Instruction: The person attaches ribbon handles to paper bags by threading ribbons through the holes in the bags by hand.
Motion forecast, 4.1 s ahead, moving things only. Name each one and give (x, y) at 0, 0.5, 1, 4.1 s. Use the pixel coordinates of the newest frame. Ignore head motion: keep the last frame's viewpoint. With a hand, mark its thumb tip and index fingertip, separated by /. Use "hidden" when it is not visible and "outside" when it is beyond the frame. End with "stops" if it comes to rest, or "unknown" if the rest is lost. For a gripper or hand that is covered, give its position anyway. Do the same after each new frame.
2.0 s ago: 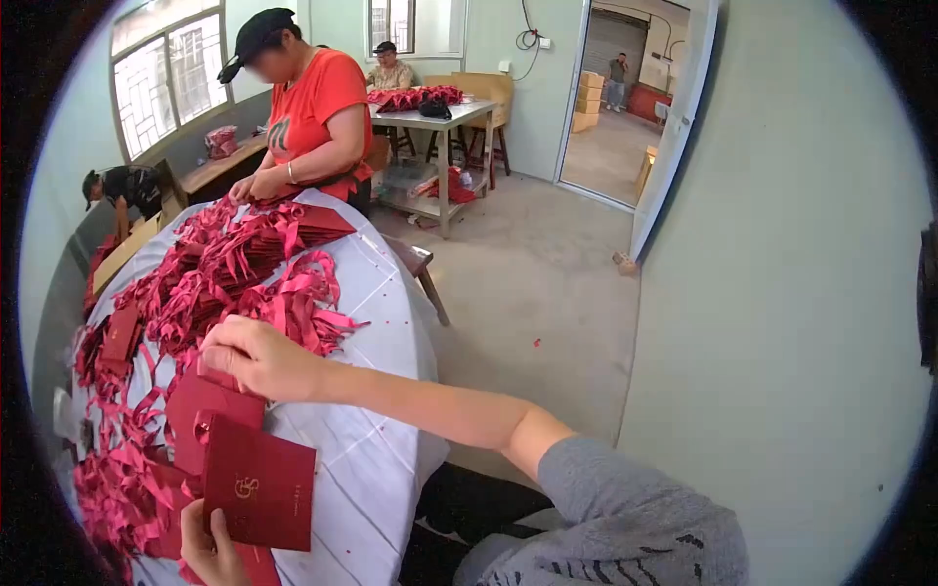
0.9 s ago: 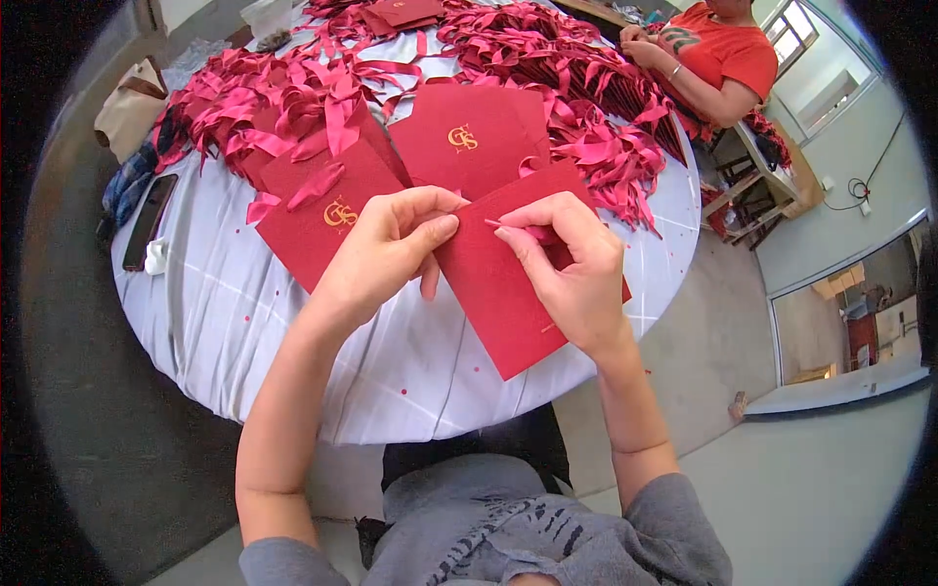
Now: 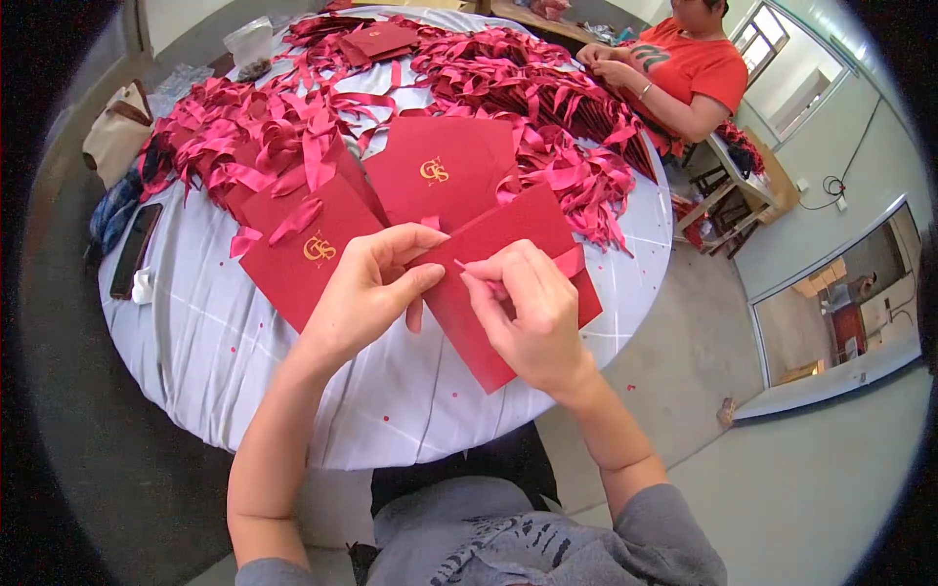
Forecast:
red paper bag with gold logo: (506, 286) (514, 273) (494, 270) (517, 256)
pink satin ribbon: (557, 267) (570, 276) (551, 274) (466, 270)
left hand: (443, 266)/(452, 241) (446, 270)/(455, 245) (412, 273)/(417, 238) (490, 284)/(503, 272)
right hand: (478, 283)/(486, 277) (478, 277)/(492, 273) (445, 291)/(456, 279) (394, 107)/(404, 119)

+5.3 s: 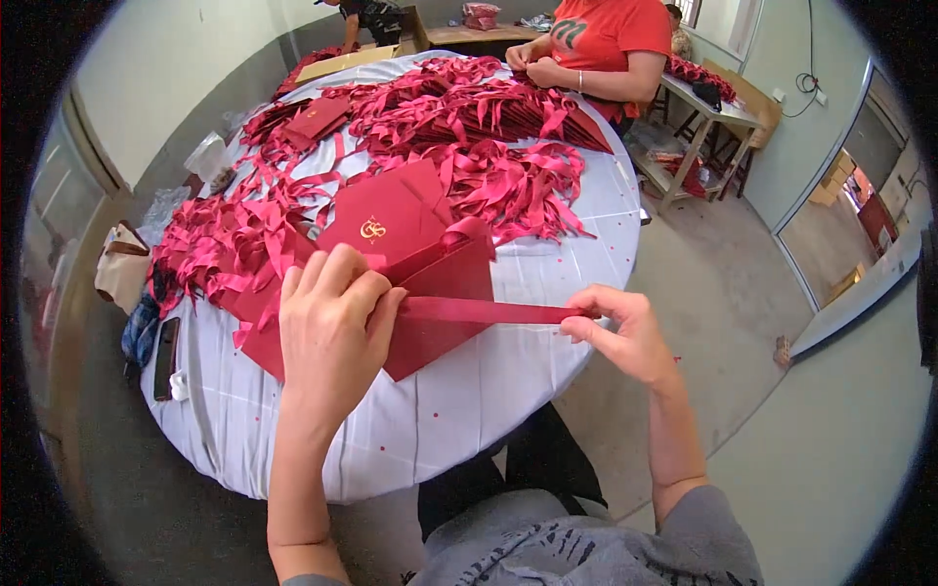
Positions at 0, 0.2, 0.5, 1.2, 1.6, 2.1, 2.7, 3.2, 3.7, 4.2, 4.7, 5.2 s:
red paper bag with gold logo: (425, 305) (454, 302) (452, 316) (441, 315) (447, 319) (449, 316) (463, 307) (428, 310) (419, 306) (414, 307) (425, 309) (444, 310)
pink satin ribbon: (484, 311) (513, 308) (522, 307) (486, 338) (476, 323) (480, 310) (490, 319) (451, 320) (417, 307) (403, 309) (479, 294) (466, 293)
left hand: (393, 293)/(384, 290) (409, 285)/(422, 262) (423, 276)/(422, 259) (433, 288)/(433, 281) (436, 288)/(437, 278) (424, 293)/(445, 243) (447, 297)/(460, 254) (416, 283)/(421, 261) (395, 268)/(408, 253) (392, 266)/(408, 248) (419, 284)/(422, 258) (424, 286)/(431, 259)
right hand: (568, 325)/(565, 317) (575, 321)/(571, 309) (576, 317)/(577, 307) (513, 300)/(497, 295) (470, 295)/(466, 295) (464, 288)/(464, 284) (496, 256)/(486, 233) (482, 293)/(481, 276) (462, 281)/(468, 275) (444, 277)/(455, 271) (459, 280)/(471, 276) (458, 277)/(465, 274)

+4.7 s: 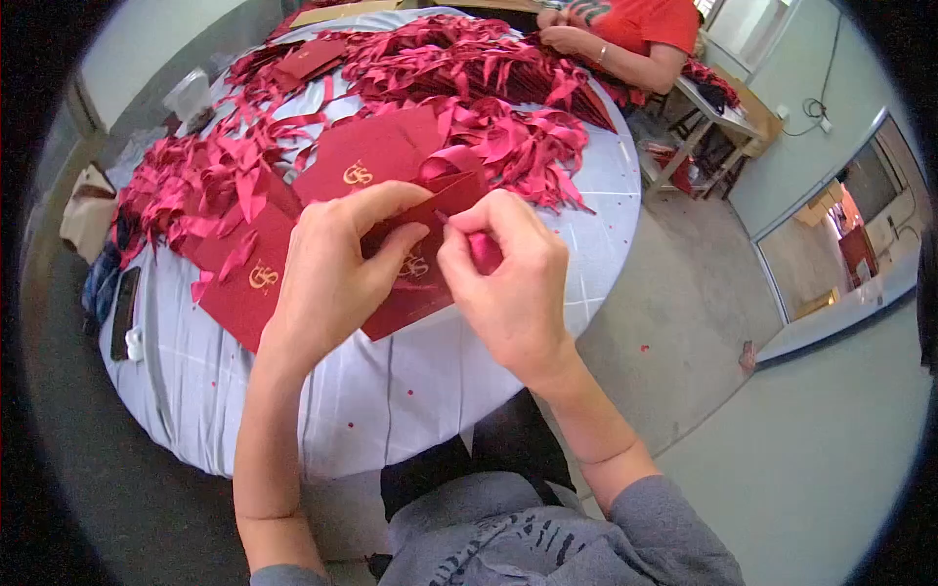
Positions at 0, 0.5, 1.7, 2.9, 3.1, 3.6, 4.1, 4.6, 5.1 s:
red paper bag with gold logo: (415, 264) (438, 267) (448, 263) (458, 267) (457, 264) (466, 258) (464, 264) (472, 261) (435, 304)
pink satin ribbon: (481, 252) (463, 250) (487, 272) (488, 171) (485, 179) (486, 182) (489, 186) (481, 171) (408, 220)
left hand: (412, 234)/(418, 204) (418, 236)/(429, 206) (446, 244)/(440, 211) (462, 262)/(453, 243) (459, 258)/(453, 242) (462, 258)/(457, 247) (466, 262)/(459, 253) (462, 254)/(454, 252) (400, 219)/(392, 229)
right hand: (459, 234)/(475, 231) (456, 231)/(465, 228) (469, 211)/(471, 208) (513, 65)/(501, 79) (545, 115)/(501, 151) (483, 195)/(483, 197) (492, 143)/(485, 148) (496, 107)/(493, 116) (491, 166)/(477, 224)

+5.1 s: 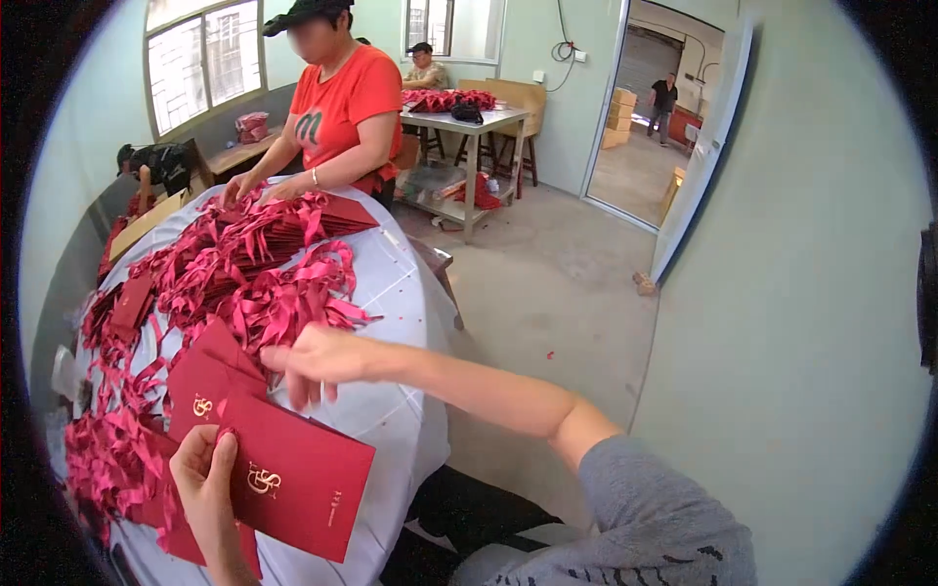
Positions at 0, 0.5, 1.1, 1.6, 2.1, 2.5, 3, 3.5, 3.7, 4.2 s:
red paper bag with gold logo: (290, 478) (322, 486) (332, 487) (340, 494) (344, 513) (344, 522) (355, 518) (348, 528) (298, 533) (223, 516)
pink satin ribbon: (234, 432) (261, 423) (288, 423) (315, 453) (322, 474) (319, 483) (320, 487) (301, 499) (273, 493) (186, 497)
stack of red bags with ribbon handles: (147, 483) (147, 483) (147, 483) (147, 483) (147, 483) (147, 483) (147, 483) (147, 483) (147, 483) (181, 514)
left hand: (229, 435)/(230, 445) (265, 445)/(262, 452) (297, 441)/(289, 433) (260, 474)/(300, 492) (249, 456)/(252, 446) (239, 457)/(253, 450) (234, 458)/(250, 459) (202, 479)/(218, 479) (141, 520)/(152, 499) (204, 547)/(169, 547)
right hand: (263, 354)/(290, 396) (252, 401)/(272, 431) (278, 403)/(289, 405) (299, 400)/(304, 409) (307, 426)/(316, 426) (306, 436)/(308, 431) (307, 428)/(299, 419) (288, 442)/(279, 431) (253, 424)/(246, 419) (179, 480)/(166, 432)

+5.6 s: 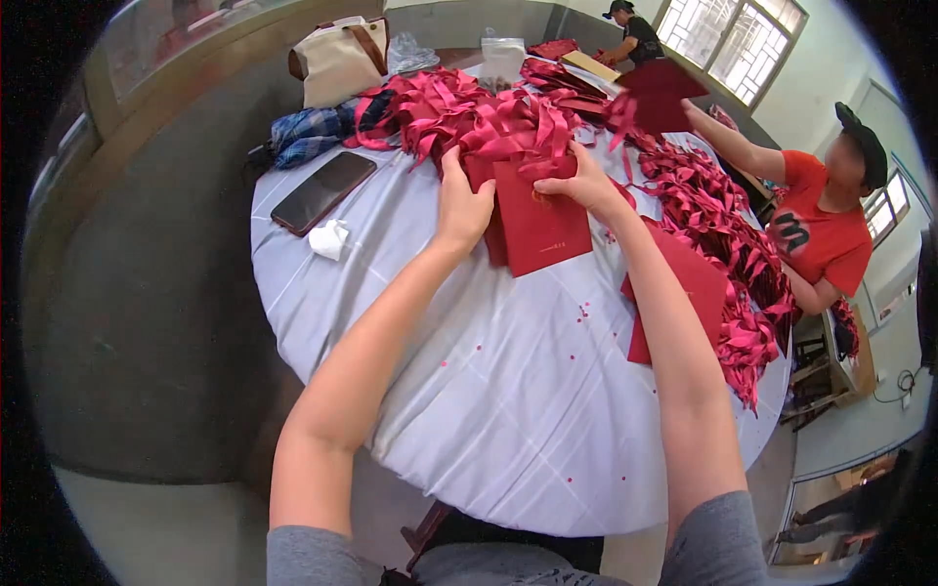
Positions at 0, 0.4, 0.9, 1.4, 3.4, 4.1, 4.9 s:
red paper bag with gold logo: (542, 217) (549, 223) (564, 240) (575, 241) stops
red paper bag with gold logo: (677, 293) (677, 293) (677, 293) (677, 293) (704, 378) (685, 387) (673, 395)
pink satin ribbon: hidden hidden hidden hidden (715, 427) (751, 410) (715, 407)
left hand: (487, 176)/(453, 143) (469, 164)/(443, 148) (523, 231)/(544, 200) (638, 279)/(664, 255) (683, 357)/(714, 348) (668, 352)/(688, 336) (669, 353)/(682, 335)
right hand: (533, 184)/(550, 145) (546, 191)/(568, 157) (646, 250)/(671, 219) (748, 328)/(757, 334) (688, 380)/(701, 379) (740, 393)/(732, 387) (701, 367)/(704, 369)

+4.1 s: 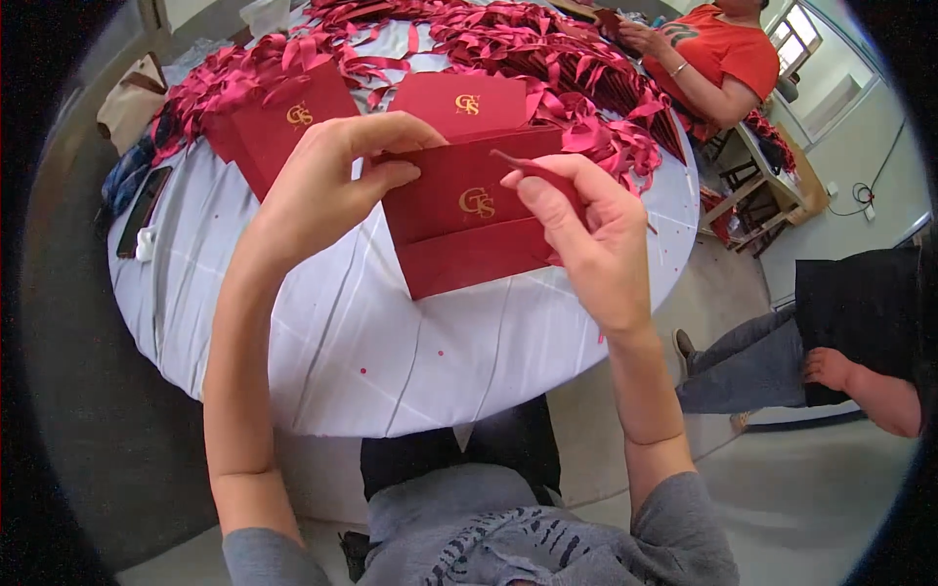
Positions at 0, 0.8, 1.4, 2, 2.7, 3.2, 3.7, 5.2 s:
red paper bag with gold logo: (476, 212) (473, 230) (476, 238) (479, 241) (482, 236) (486, 248) (496, 245) (511, 236)
pink satin ribbon: (569, 205) (528, 223) (514, 230) (503, 227) (509, 217) (536, 288) (538, 294) (540, 338)
left hand: (404, 177)/(428, 148) (418, 180)/(437, 154) (419, 184)/(445, 158) (427, 193)/(447, 165) (431, 205)/(455, 173) (416, 225)/(420, 182) (438, 209)/(434, 181) (433, 219)/(457, 198)
right hand: (526, 185)/(517, 182) (476, 178)/(486, 180) (470, 199)/(482, 204) (466, 202)/(477, 209) (475, 193)/(494, 183) (454, 207)/(472, 198) (451, 195)/(454, 188) (555, 312)/(519, 260)

